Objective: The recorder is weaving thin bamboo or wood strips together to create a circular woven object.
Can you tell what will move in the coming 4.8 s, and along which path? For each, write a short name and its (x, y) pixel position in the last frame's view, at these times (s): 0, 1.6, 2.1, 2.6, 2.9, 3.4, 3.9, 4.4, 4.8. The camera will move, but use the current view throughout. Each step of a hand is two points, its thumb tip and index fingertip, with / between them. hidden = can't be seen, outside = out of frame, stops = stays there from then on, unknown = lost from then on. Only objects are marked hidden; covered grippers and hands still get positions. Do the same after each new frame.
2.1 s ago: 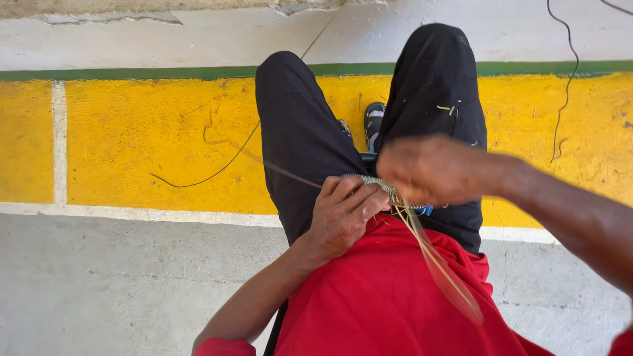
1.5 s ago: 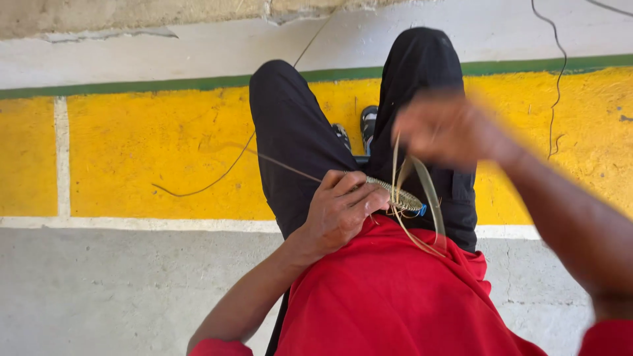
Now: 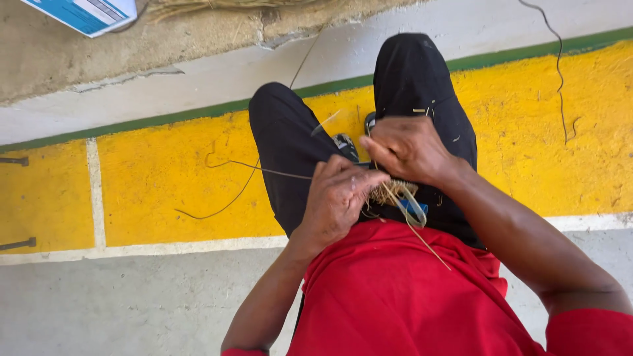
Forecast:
oval woven bamboo piece: (392, 190) (386, 185) (382, 186) (380, 187) (379, 190) (390, 200) (389, 197) (379, 201) (370, 205)
thin pale bamboo strip: (390, 193) (400, 99) (437, 50) (455, 70) (443, 92) (443, 205) (395, 130) (385, 156) (378, 154)
left hand: (376, 186)/(387, 175) (369, 170)/(380, 166) (366, 175)/(382, 159) (366, 177)/(384, 160) (371, 179)/(387, 161) (374, 209)/(376, 195) (378, 203)/(378, 198) (372, 213)/(369, 203) (347, 204)/(338, 202)
right hand: (367, 129)/(388, 137) outside (397, 184)/(399, 175) (392, 180)/(394, 173) (391, 181)/(395, 175) (388, 192)/(384, 184) (411, 72)/(409, 74) (395, 215)/(391, 205) (400, 210)/(395, 201)

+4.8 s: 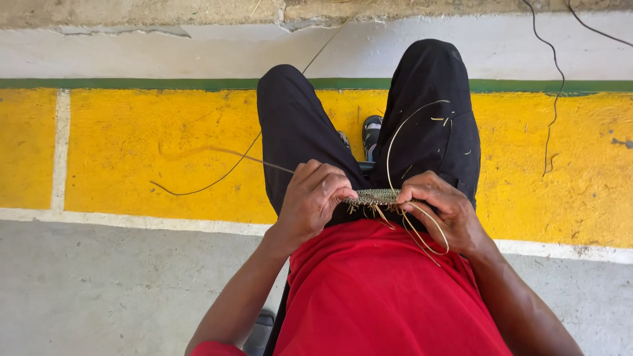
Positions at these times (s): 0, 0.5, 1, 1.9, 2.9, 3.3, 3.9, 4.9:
oval woven bamboo piece: (376, 198) (374, 200) (387, 180) (396, 185) (402, 184) (401, 177) (394, 180) (390, 182)
thin pale bamboo strip: (391, 148) (395, 156) (394, 110) (419, 130) (421, 150) (395, 16) (420, 52) (492, 100)
left hand: (354, 193)/(346, 189) (354, 196)/(349, 192) (386, 167)/(386, 158) (387, 165)/(401, 159) (398, 163)/(411, 160) (388, 158)/(403, 152) (388, 156)/(397, 151) (382, 166)/(404, 150)
right hand: (403, 207)/(400, 197) (405, 214)/(395, 203) (400, 169)/(395, 156) (426, 157)/(424, 142) (413, 121)/(409, 135) (408, 21)/(421, 58) (445, 168)/(476, 145) (408, 169)/(411, 162)

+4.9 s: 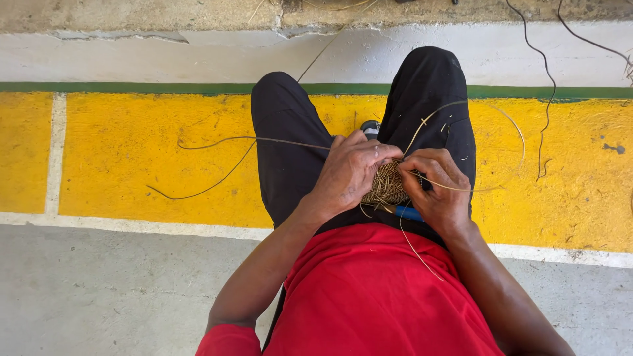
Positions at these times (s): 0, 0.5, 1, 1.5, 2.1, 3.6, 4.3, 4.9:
oval woven bamboo piece: (386, 184) (387, 187) (386, 188) (382, 189) (385, 193) (401, 190) stops
thin pale bamboo strip: (485, 104) (488, 125) (476, 153) (479, 172) (402, 307) (400, 191) (389, 134) (459, 143)
left hand: (378, 168)/(400, 152) (377, 168)/(400, 154) (373, 174)/(397, 160) (376, 176)/(398, 163) (386, 200)/(384, 190) (388, 176)/(406, 172) (390, 177)/(406, 171) (390, 169)/(397, 162)
right hand: (403, 171)/(406, 164) (399, 173)/(402, 167) (400, 186)/(403, 177) (396, 185)/(402, 183) (395, 196)/(397, 194) (402, 130)/(418, 149) (400, 120)/(419, 143) (606, 50)/(587, 53)

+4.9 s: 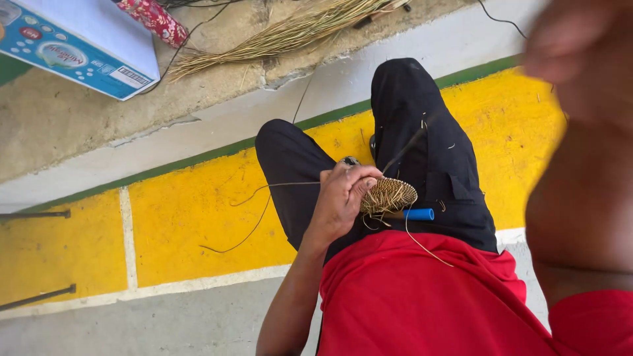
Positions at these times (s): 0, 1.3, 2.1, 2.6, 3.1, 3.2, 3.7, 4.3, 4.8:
oval woven bamboo piece: (388, 196) (375, 196) (375, 197) (386, 203) (381, 205) (384, 196) (371, 208) (387, 200) (391, 198)
thin pale bamboo strip: (408, 145) (439, 117) (449, 146) (426, 255) (380, 158) (388, 156) (372, 158) (374, 120) (369, 146)
left hand: (373, 180)/(379, 171) (366, 179)/(380, 167) (364, 183)/(381, 168) (373, 194)/(374, 182) (368, 187)/(371, 182) (372, 189)/(375, 183) (368, 188)/(381, 174) (375, 190)/(386, 181) (375, 187)/(390, 179)
right hand: (499, 33)/(484, 40) (388, 186)/(391, 179) (384, 186)/(387, 180) (388, 191)/(378, 185) (397, 167)/(394, 159) (384, 174)/(381, 162) (382, 207)/(377, 198) (371, 45)/(394, 72) (370, 118)/(393, 133)

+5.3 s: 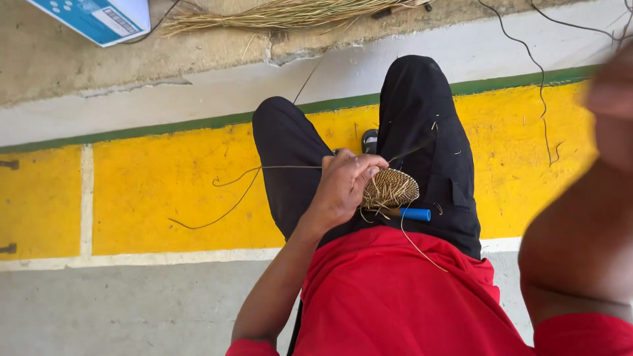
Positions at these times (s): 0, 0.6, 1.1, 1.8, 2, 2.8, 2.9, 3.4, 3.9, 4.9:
oval woven bamboo piece: (389, 189) (387, 189) (381, 190) (393, 201) (394, 203) (369, 206) (371, 204) (369, 205) (384, 196) (393, 191)
thin pale bamboo strip: (415, 146) (444, 101) (460, 131) (463, 195) (440, 269) (412, 221) (414, 225) (404, 213) (401, 180) (400, 148)
left hand: (377, 169)/(385, 165) (372, 172)/(387, 162) (373, 175)/(388, 160) (370, 194)/(389, 175) (374, 198)/(394, 180) (344, 222)/(340, 210) (335, 216)/(328, 211) (335, 201)/(331, 203) (384, 186)/(382, 176) (381, 177)/(393, 170)
right hand: (614, 58)/(596, 73) (402, 176)/(405, 173) (392, 176)/(393, 172) (396, 176)/(385, 170) (401, 187)/(389, 183) (405, 218)/(396, 210) (406, 218)/(396, 208) (408, 213)/(394, 206) (395, 188)/(387, 179) (414, 161)/(409, 148)

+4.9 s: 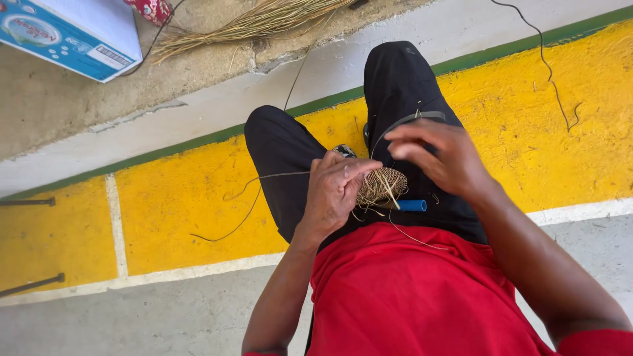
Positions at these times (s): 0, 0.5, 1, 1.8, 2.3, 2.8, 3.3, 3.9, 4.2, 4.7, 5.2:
oval woven bamboo piece: (381, 185) (382, 190) (379, 188) (377, 188) (370, 187) (370, 188) (365, 193) (369, 205) (375, 203) (360, 205) (362, 196)
thin pale bamboo strip: (381, 140) (361, 107) (332, 126) (365, 72) (426, 123) (438, 119) (430, 150) (411, 270) (392, 218) (406, 217) (383, 180)
left hand: (366, 172)/(377, 164) (370, 178)/(381, 170) (369, 176)/(379, 170) (362, 170)/(372, 164) (357, 171)/(369, 161) (358, 173)/(372, 161) (354, 179)/(368, 163) (368, 206)/(359, 198) (373, 212)/(367, 208) (348, 225)/(340, 215) (348, 195)/(340, 186)
right hand: (397, 151)/(391, 139) (374, 40)/(393, 69) (355, 117)/(377, 131) (404, 163)/(419, 141) (384, 185)/(384, 180) (382, 184)/(384, 176) (375, 184)/(375, 176) (374, 200)/(369, 192) (404, 111)/(403, 103) (395, 216)/(382, 206) (387, 186)/(381, 183)

